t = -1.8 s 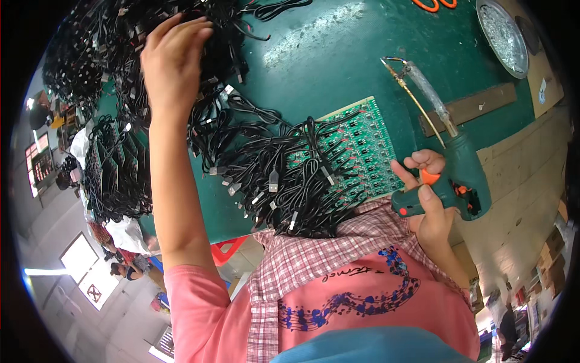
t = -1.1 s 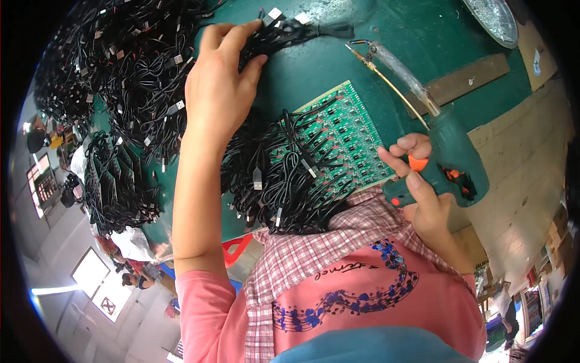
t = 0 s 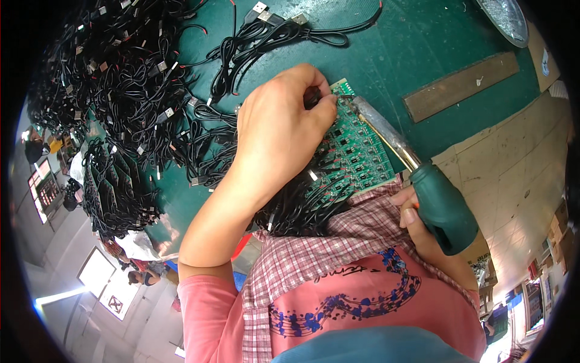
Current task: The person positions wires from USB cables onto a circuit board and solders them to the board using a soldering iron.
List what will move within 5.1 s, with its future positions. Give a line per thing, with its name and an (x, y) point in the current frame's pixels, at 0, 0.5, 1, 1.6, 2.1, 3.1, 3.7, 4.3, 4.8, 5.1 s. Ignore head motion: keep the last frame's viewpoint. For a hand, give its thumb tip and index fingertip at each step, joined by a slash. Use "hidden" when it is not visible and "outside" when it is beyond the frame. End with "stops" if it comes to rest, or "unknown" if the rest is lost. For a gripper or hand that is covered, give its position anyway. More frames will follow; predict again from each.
green soldering gun: (434, 188) (434, 188) (438, 183) (468, 157) (467, 164) (428, 188) (427, 188) (432, 188) (429, 197) (425, 197)
bundled black USB cable: (313, 36) (313, 36) (313, 36) (300, 36) (250, 160) (309, 100) (308, 100) (303, 102) (308, 103) (308, 104)
bundled black USB cable: (313, 96) (317, 95) (310, 97) (276, 135) hidden hidden hidden hidden hidden hidden
left hand: (324, 101)/(314, 98) (328, 100)/(317, 95) (322, 101)/(312, 94) (291, 54)/(270, 23) (137, 126)/(155, 86) (310, 108)/(298, 104) (309, 108)/(299, 104) (312, 111)/(304, 106) stops
right hand: (403, 210)/(401, 207) (404, 212)/(407, 209) (403, 210)/(406, 195) (420, 188)/(427, 159) (424, 196)/(430, 168) (396, 207)/(395, 199) (399, 206)/(397, 196) (396, 214)/(396, 202) (396, 225)/(389, 208) (400, 212)/(398, 207)

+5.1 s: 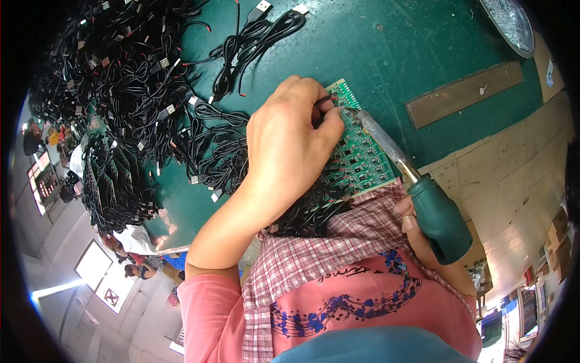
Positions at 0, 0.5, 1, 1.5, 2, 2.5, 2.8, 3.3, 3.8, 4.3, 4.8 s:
green soldering gun: (431, 200) (461, 178) (452, 149) (425, 124) (428, 107) (442, 144) (447, 183) (440, 184) (445, 184) (443, 188) (441, 189)
bundled black USB cable: (321, 103) (317, 104) (273, 107) stops
left hand: (331, 112)/(321, 108) (326, 121)/(317, 111) (268, 176)/(275, 163) (349, 173)/(349, 161) (358, 170)/(351, 164) (336, 119)/(329, 122) (334, 113)/(322, 115) (334, 107)/(323, 113) (333, 110)/(320, 115) (337, 113)/(327, 116) (336, 115)/(325, 122)
right hand: (406, 214)/(405, 209) (419, 209)/(422, 189) (412, 187)/(413, 148) (379, 184)/(385, 157) (382, 164)/(388, 148) (395, 182)/(394, 172) (414, 208)/(410, 194) (413, 205)/(412, 201) (413, 209)/(415, 196) (413, 212)/(411, 203) (411, 213)/(409, 205)

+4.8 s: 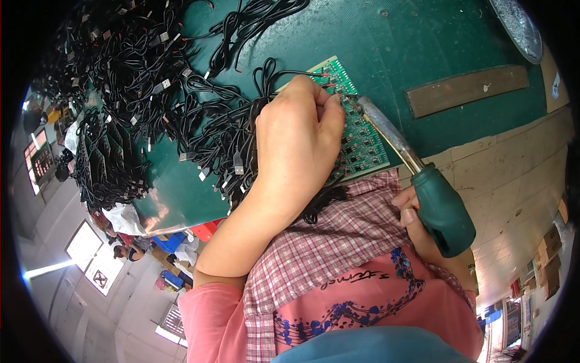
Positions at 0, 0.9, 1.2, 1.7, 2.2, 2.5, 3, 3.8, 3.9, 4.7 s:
green soldering gun: (435, 189) (458, 156) (464, 142) (462, 139) (460, 141) (459, 143) (417, 122) (460, 165) (454, 177) (445, 193)
bundled black USB cable: (271, 16) (271, 16) (271, 16) (271, 16) (282, 19) (306, 62) (344, 145) (336, 95) stops
left hand: (332, 102)/(320, 108) (329, 98)/(317, 103) (311, 166)/(323, 140) outside (220, 69)/(256, 51) (148, 69)/(173, 32) (367, 163)/(359, 154) (340, 108)/(326, 106) stops
right hand: (403, 210)/(401, 202) (405, 197)/(411, 170) (421, 180)/(420, 148) (415, 176)/(419, 143) (415, 177)/(417, 145) (417, 177)/(426, 146) (368, 174)/(378, 159) (416, 193)/(420, 165) (414, 202)/(415, 178) (408, 214)/(408, 201)

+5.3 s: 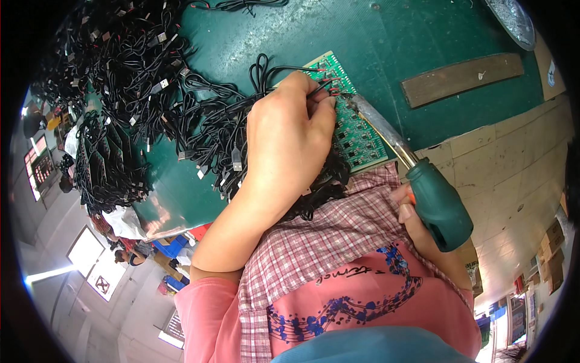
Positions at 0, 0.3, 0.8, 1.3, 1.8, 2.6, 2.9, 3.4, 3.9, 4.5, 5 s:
green soldering gun: (430, 184) (437, 186) (437, 185) (531, 136) (438, 193) (444, 190) (437, 186) (434, 185) (437, 186) (429, 184) (556, 160)
bundled black USB cable: (321, 89) (318, 89) (321, 89) (319, 87) (323, 93) (323, 95) (326, 131) (330, 138) (330, 143) (332, 147) (332, 148)
left hand: (326, 100)/(315, 100) (325, 99)/(315, 100) (324, 99)/(314, 100) (325, 97)/(314, 100) (332, 105)/(321, 104) (332, 103)/(319, 105) (318, 94)/(304, 87) (313, 101)/(299, 92) (312, 104)/(304, 91) (322, 92)/(308, 89) (321, 90)/(308, 88)
right hand: (400, 206)/(399, 196) (402, 208)/(407, 192) (401, 208)/(404, 190) (488, 167)/(494, 151) (405, 211)/(405, 209) (408, 209)/(409, 201) (403, 204)/(406, 197) (397, 208)/(396, 196) (401, 205)/(403, 195) (399, 202)/(397, 193) (516, 157)/(520, 142)

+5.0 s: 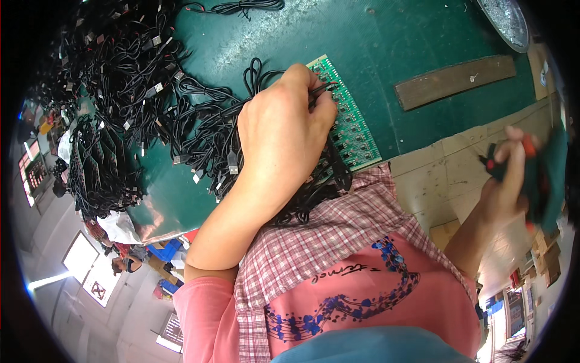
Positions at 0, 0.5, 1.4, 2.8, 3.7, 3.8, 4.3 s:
green soldering gun: (549, 162) (430, 185) (543, 187) (439, 134) (419, 98) (412, 96) (417, 98)
left hand: (322, 94)/(309, 93) (320, 97)/(305, 94) (322, 96)/(307, 92) (311, 155)/(308, 151) (341, 161)/(336, 154) stops
right hand: (510, 159)/(514, 144) (397, 209)/(396, 191) (496, 173)/(505, 154) (397, 182)/(402, 146) (367, 158)/(374, 130) (367, 154)/(379, 119) (365, 159)/(372, 127)

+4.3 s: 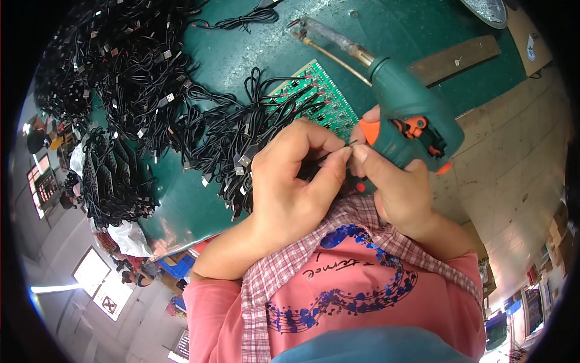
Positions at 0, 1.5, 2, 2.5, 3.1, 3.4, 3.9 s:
green soldering gun: (400, 87) (442, 189) (437, 193) (431, 195) (447, 169) (448, 157) (468, 150)
bundled black USB cable: (245, 20) (245, 20) (245, 20) (245, 20) (245, 20) (256, 23) (273, 38)
left hand: (340, 153)/(331, 148) (319, 113)/(310, 108) (323, 115)/(316, 106) (324, 117)/(318, 108) (323, 107)/(315, 101) (217, 18)/(197, 17) (240, 0)/outside
right hand: (359, 149)/(363, 119) (410, 205)/(408, 198) (403, 211)/(402, 204) (409, 206)/(406, 200) (416, 194)/(411, 185) (414, 184)/(412, 173) (426, 174)/(428, 159)

